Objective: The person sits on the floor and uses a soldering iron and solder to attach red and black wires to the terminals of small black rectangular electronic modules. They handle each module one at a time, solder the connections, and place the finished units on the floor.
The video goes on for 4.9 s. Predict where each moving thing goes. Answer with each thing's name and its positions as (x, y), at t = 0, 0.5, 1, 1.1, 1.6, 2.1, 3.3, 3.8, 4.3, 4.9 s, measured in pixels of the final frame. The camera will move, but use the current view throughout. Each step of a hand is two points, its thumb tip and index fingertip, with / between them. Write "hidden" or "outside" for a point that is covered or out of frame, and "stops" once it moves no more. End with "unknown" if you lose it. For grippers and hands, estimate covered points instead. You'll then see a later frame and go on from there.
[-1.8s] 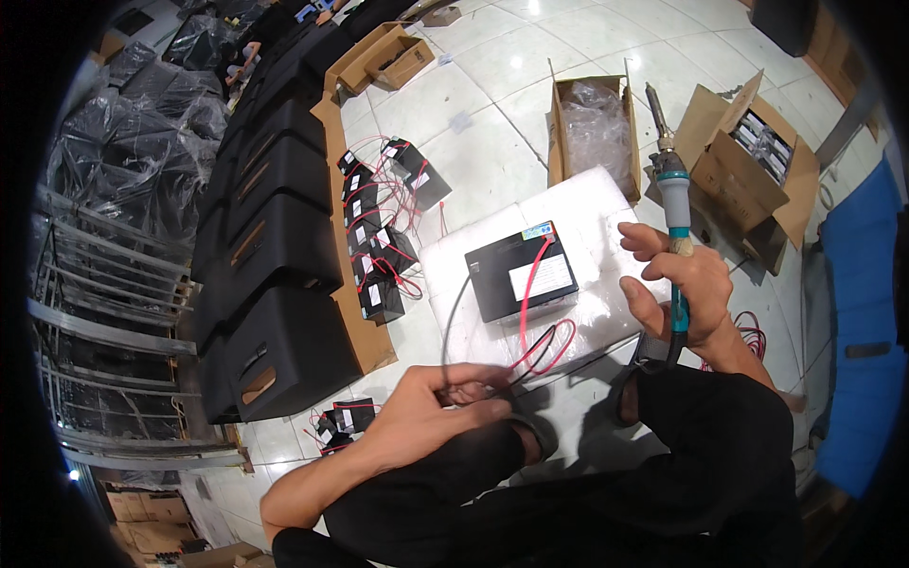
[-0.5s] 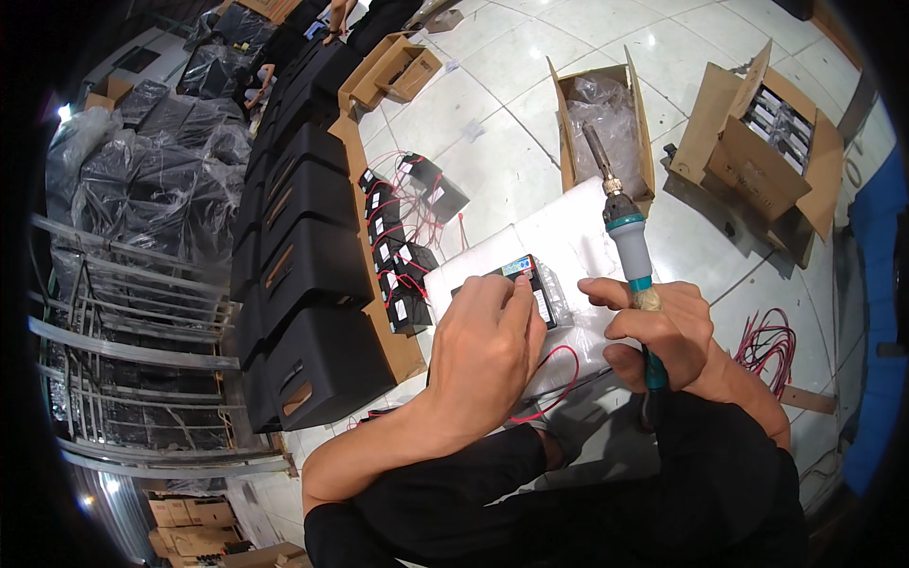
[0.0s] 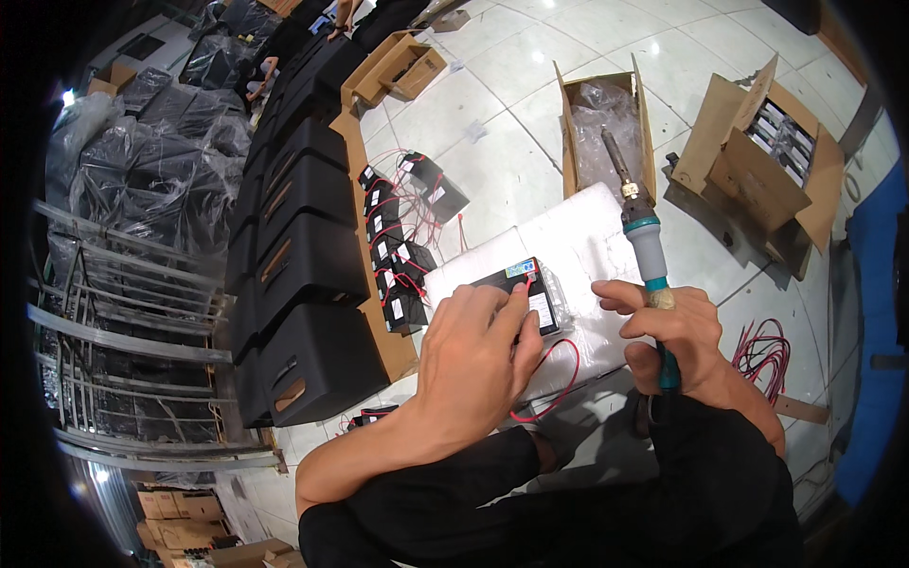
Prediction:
teal and grey soldering iron: (646, 248) (648, 265) (720, 211) (741, 175) (748, 187) (699, 271) (654, 308) (652, 313) (644, 322) (692, 281)
blue spool of solder wire: hidden (454, 423) (454, 423) (454, 423) (470, 416) (337, 313) (466, 239) stops
red and black wire lead with connector: (551, 383) (501, 382) stops
left hand: (527, 321)/(527, 296) (374, 302)/(373, 284) (432, 416)/(432, 412) (452, 426)/(449, 424) (474, 417)/(473, 425) (336, 324)/(342, 305) (469, 273)/(477, 240) stops
right hand: (605, 340)/(629, 321) (657, 397)/(647, 318) (770, 268)/(749, 214) (798, 236)/(767, 201) (807, 225)/(779, 198) (766, 256)/(728, 266) (712, 311)/(690, 313) (698, 326)/(686, 317) (673, 366)/(671, 335) (801, 302)/(735, 272)

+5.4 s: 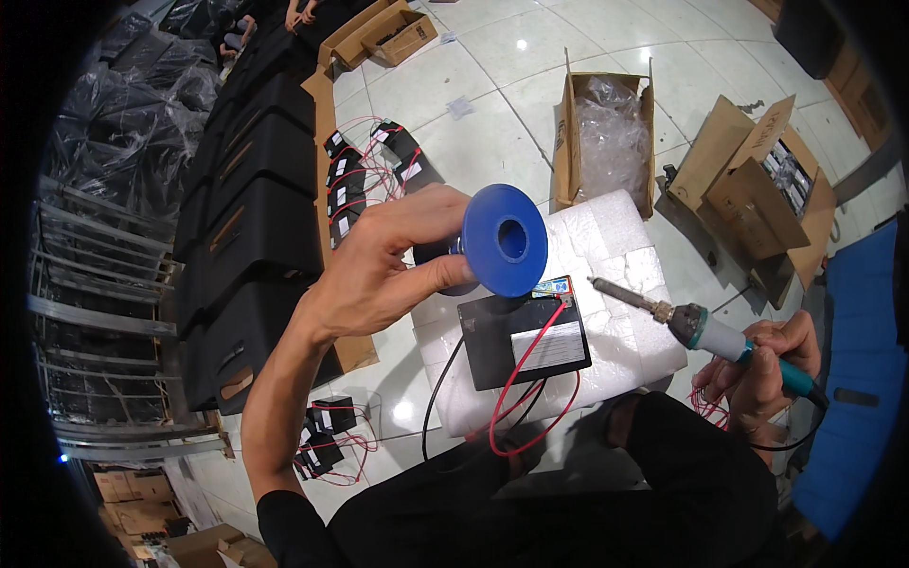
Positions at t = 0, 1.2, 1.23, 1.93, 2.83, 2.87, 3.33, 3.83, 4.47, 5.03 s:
teal and grey soldering iron: (719, 338) (698, 357) (697, 357) (703, 304) (700, 311) (700, 311) (701, 305) (699, 317) (699, 320) (696, 306)
blue spool of solder wire: (490, 244) (506, 261) (506, 262) (500, 255) (498, 260) (498, 260) (499, 260) (501, 263) (505, 264) (452, 238)
left hand: (478, 282)/(496, 231) (492, 303)/(499, 255) (492, 304)/(500, 256) (488, 295)/(499, 245) (479, 296)/(503, 235) (479, 296)/(503, 235) (480, 297)/(504, 235) (485, 297)/(507, 235) (487, 299)/(506, 235) (458, 286)/(461, 220)
right hand: (763, 349)/(769, 336) (739, 362)/(762, 363) (738, 363)/(763, 364) (748, 283)/(765, 300) (733, 303)/(756, 304) (734, 303)/(756, 304) (741, 298)/(753, 297) (731, 337)/(755, 315) (727, 352)/(751, 322) (736, 341)/(754, 304)

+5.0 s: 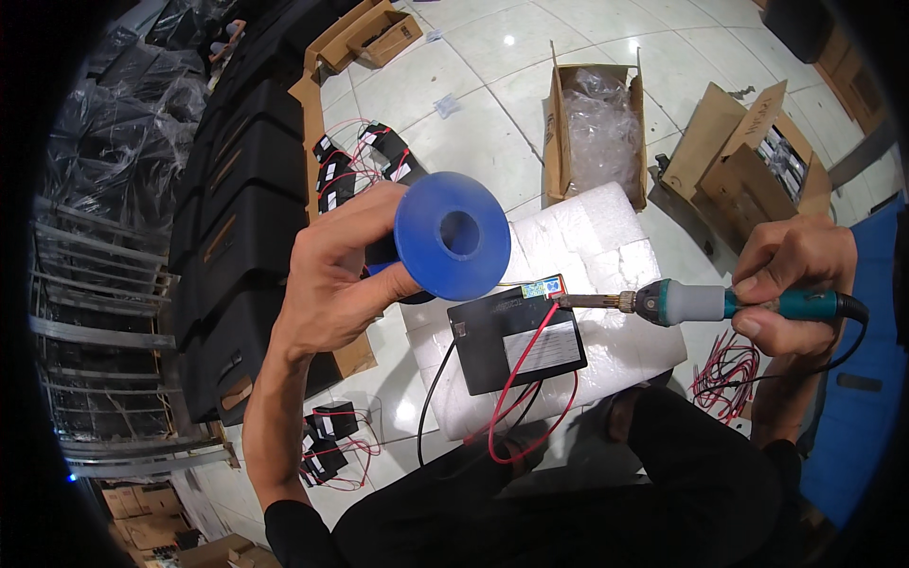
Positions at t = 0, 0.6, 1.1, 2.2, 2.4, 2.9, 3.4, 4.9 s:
blue spool of solder wire: (438, 241) (426, 344) (376, 280) (479, 378) (481, 377) (477, 377) (479, 377) (456, 410)
left hand: (445, 291)/(446, 223) (395, 375)/(430, 302) (358, 313)/(394, 241) (492, 365)/(493, 371) (507, 352)/(507, 375) (497, 356)/(502, 370) (502, 356)/(508, 373) (475, 392)/(485, 378)
right hand: (736, 336)/(754, 298) (735, 318)/(747, 288) (731, 316)/(744, 286) (729, 314)/(736, 285) (726, 314)/(736, 286) (733, 302)/(744, 287) (730, 326)/(742, 307) (745, 296)/(753, 280)

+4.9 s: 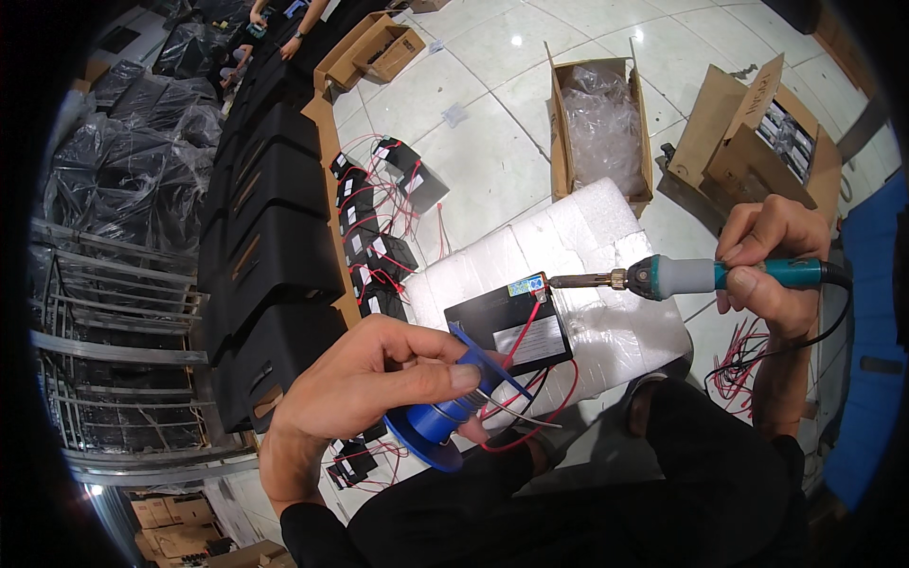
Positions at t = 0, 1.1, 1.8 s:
teal and grey soldering iron: (686, 275) (679, 301) (680, 301)
blue spool of solder wire: (452, 400) (463, 267) (466, 269)
left hand: (465, 382)/(482, 372) (476, 302)/(479, 268) (473, 302)/(481, 270)
right hand: (730, 281)/(741, 263) (722, 310)/(733, 294) (721, 311)/(733, 294)

